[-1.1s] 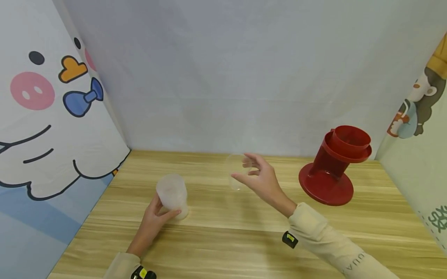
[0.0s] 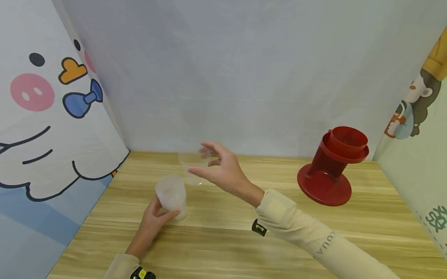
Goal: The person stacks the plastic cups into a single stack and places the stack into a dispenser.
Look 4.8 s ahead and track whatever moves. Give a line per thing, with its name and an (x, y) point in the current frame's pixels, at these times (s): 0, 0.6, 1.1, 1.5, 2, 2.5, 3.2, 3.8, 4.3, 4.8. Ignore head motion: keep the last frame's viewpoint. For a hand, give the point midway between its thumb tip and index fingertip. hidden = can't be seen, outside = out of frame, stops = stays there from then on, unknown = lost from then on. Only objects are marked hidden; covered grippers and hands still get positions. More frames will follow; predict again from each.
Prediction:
clear plastic cup: (194, 167) (173, 166) (169, 167) (171, 188) (173, 190) hidden hidden hidden hidden hidden
stack of translucent plastic cups: (172, 197) (173, 197) (173, 197) (173, 198) (174, 196) (181, 197) (193, 188) (218, 184) (244, 181) (273, 174)
left hand: (173, 193) (173, 193) (174, 194) (173, 194) (174, 193) (181, 195) (195, 189) (217, 186) (241, 184) (268, 177)
right hand: (195, 155) (175, 156) (169, 160) (170, 173) (173, 181) (182, 183) (200, 177) (223, 175) (248, 173) (277, 167)

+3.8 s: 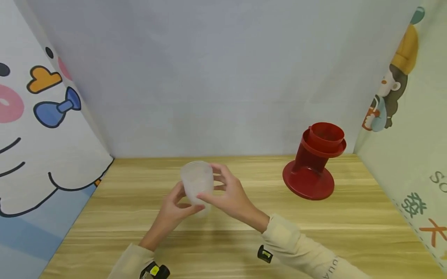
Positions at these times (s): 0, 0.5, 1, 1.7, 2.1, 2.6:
stack of translucent plastic cups: (198, 187) (223, 183) (251, 174) (288, 160) (307, 146) (323, 125)
left hand: (198, 189) (221, 186) (246, 177) (280, 163) (294, 148) (306, 128)
right hand: (201, 178) (226, 174) (254, 167) (289, 153) (308, 139) (324, 117)

